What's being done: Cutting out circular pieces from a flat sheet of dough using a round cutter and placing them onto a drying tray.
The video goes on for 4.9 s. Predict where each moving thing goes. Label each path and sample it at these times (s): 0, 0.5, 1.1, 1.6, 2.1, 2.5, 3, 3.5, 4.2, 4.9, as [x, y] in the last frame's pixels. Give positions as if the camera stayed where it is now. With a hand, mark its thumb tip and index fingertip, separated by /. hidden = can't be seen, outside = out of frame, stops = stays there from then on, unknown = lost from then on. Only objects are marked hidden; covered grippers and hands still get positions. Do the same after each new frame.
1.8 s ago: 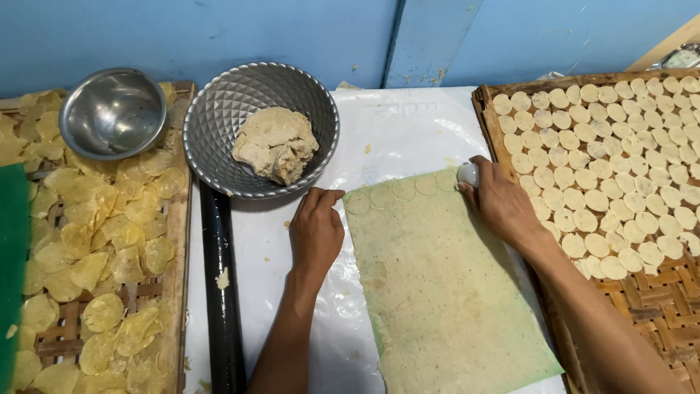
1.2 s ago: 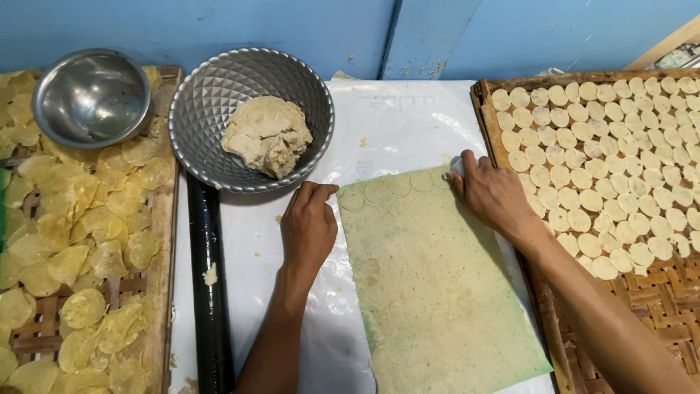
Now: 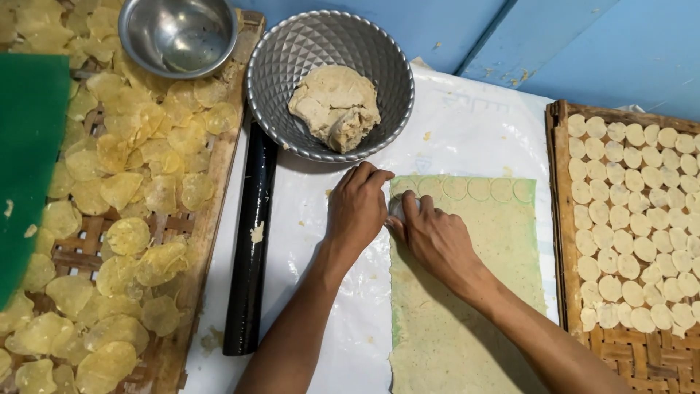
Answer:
small white round cutter: [398, 208] [395, 206] [431, 213] [422, 211] [423, 207] [459, 214] [449, 205] [446, 206] [479, 211] [472, 205]
right hand: [396, 222]/[409, 200] [393, 221]/[404, 198] [426, 224]/[434, 200] [416, 220]/[426, 203] [416, 216]/[428, 198] [450, 224]/[463, 200] [438, 213]/[456, 201] [440, 216]/[453, 199] [469, 221]/[484, 202] [464, 213]/[480, 203]

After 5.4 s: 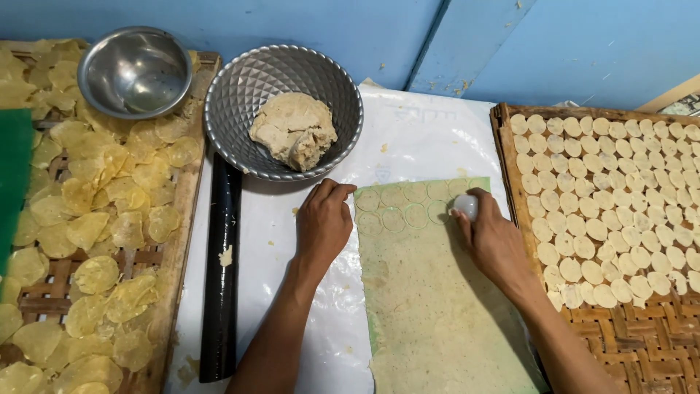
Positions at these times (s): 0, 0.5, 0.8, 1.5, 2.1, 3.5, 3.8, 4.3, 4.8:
small white round cutter: [465, 206] [457, 209] [457, 208] [489, 213] [481, 209] [500, 162] [383, 222] [372, 218] [370, 217]
flat dough sheet on green plastic: [441, 288] [441, 288] [441, 288] [441, 288] [441, 288] [442, 264] stops
left hand: [338, 203]/[353, 191] [338, 205]/[353, 193] [338, 206]/[353, 193] [340, 205]/[355, 192] [339, 205]/[355, 192] [347, 201]/[360, 178] stops
right hand: [456, 214]/[468, 200] [448, 215]/[463, 206] [451, 216]/[461, 206] [479, 222]/[491, 203] [475, 216]/[488, 210] [498, 156]/[496, 146] [380, 233]/[386, 208] [369, 229]/[383, 208] [369, 229]/[377, 207]

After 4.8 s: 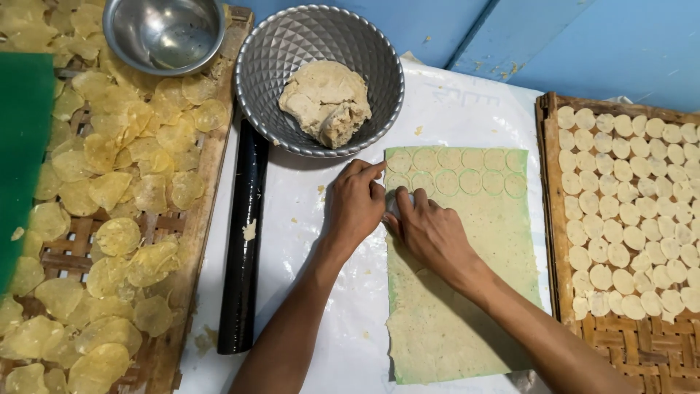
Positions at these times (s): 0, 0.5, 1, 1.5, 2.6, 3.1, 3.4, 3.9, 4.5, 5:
small white round cutter: [394, 204] [433, 210] [422, 201] [420, 207] [446, 201] [444, 203] [460, 203] [475, 206] [468, 204] [478, 202]
right hand: [392, 216]/[402, 194] [427, 221]/[439, 197] [412, 208]/[432, 197] [412, 214]/[431, 196] [437, 209]/[456, 196] [436, 212]/[449, 196] [454, 215]/[463, 194] [470, 218]/[480, 196] [460, 212]/[473, 201] [472, 211]/[479, 204]

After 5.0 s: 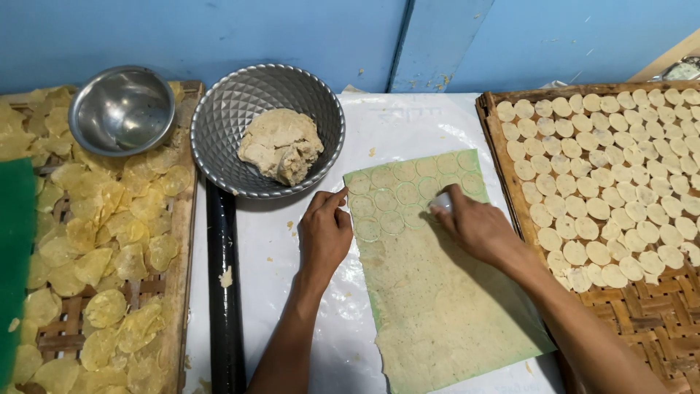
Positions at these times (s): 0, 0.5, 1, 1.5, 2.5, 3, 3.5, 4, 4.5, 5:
small white round cutter: [441, 204] [459, 205] [455, 206] [458, 206] [479, 203] [479, 203] [376, 252] [369, 252] [371, 251] [399, 247]
right hand: [436, 213]/[444, 205] [458, 216]/[460, 195] [453, 213]/[461, 203] [453, 217]/[459, 203] [474, 212]/[487, 203] [472, 212]/[487, 196] [375, 264]/[380, 238] [372, 267]/[374, 241] [367, 264]/[372, 237] [395, 259]/[398, 231]

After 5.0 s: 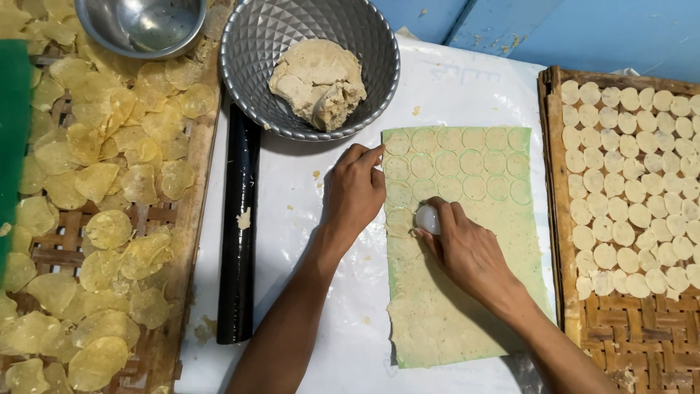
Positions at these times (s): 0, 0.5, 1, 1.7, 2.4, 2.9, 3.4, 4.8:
small white round cutter: [428, 219] [420, 216] [422, 214] [454, 214] [446, 212] [476, 208] [474, 212] [497, 212]
right hand: [422, 231]/[430, 202] [417, 229]/[426, 204] [418, 222]/[426, 201] [449, 224]/[458, 200] [441, 224]/[453, 203] [469, 223]/[479, 200] [471, 219]/[479, 202] [491, 220]/[502, 200]

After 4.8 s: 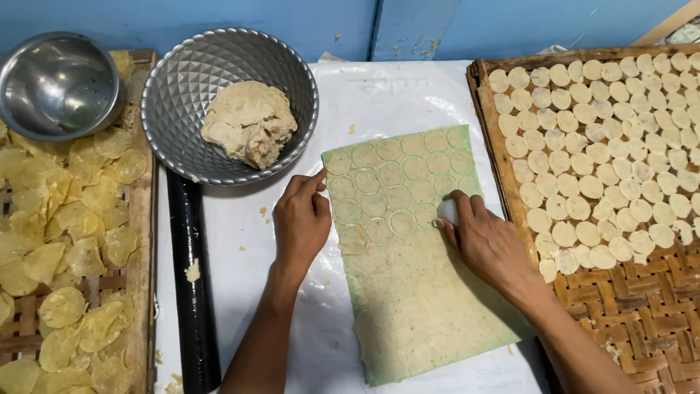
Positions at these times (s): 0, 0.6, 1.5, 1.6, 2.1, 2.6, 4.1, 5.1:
small white round cutter: [447, 211] [445, 211] [474, 209] [473, 207] [473, 212] hidden [358, 236] [402, 219]
right hand: [442, 220]/[451, 198] [438, 218]/[451, 204] [472, 221]/[479, 203] [466, 214]/[481, 203] [467, 222]/[478, 208] [427, 331]/[433, 307] [352, 242]/[371, 232] [395, 231]/[406, 206]

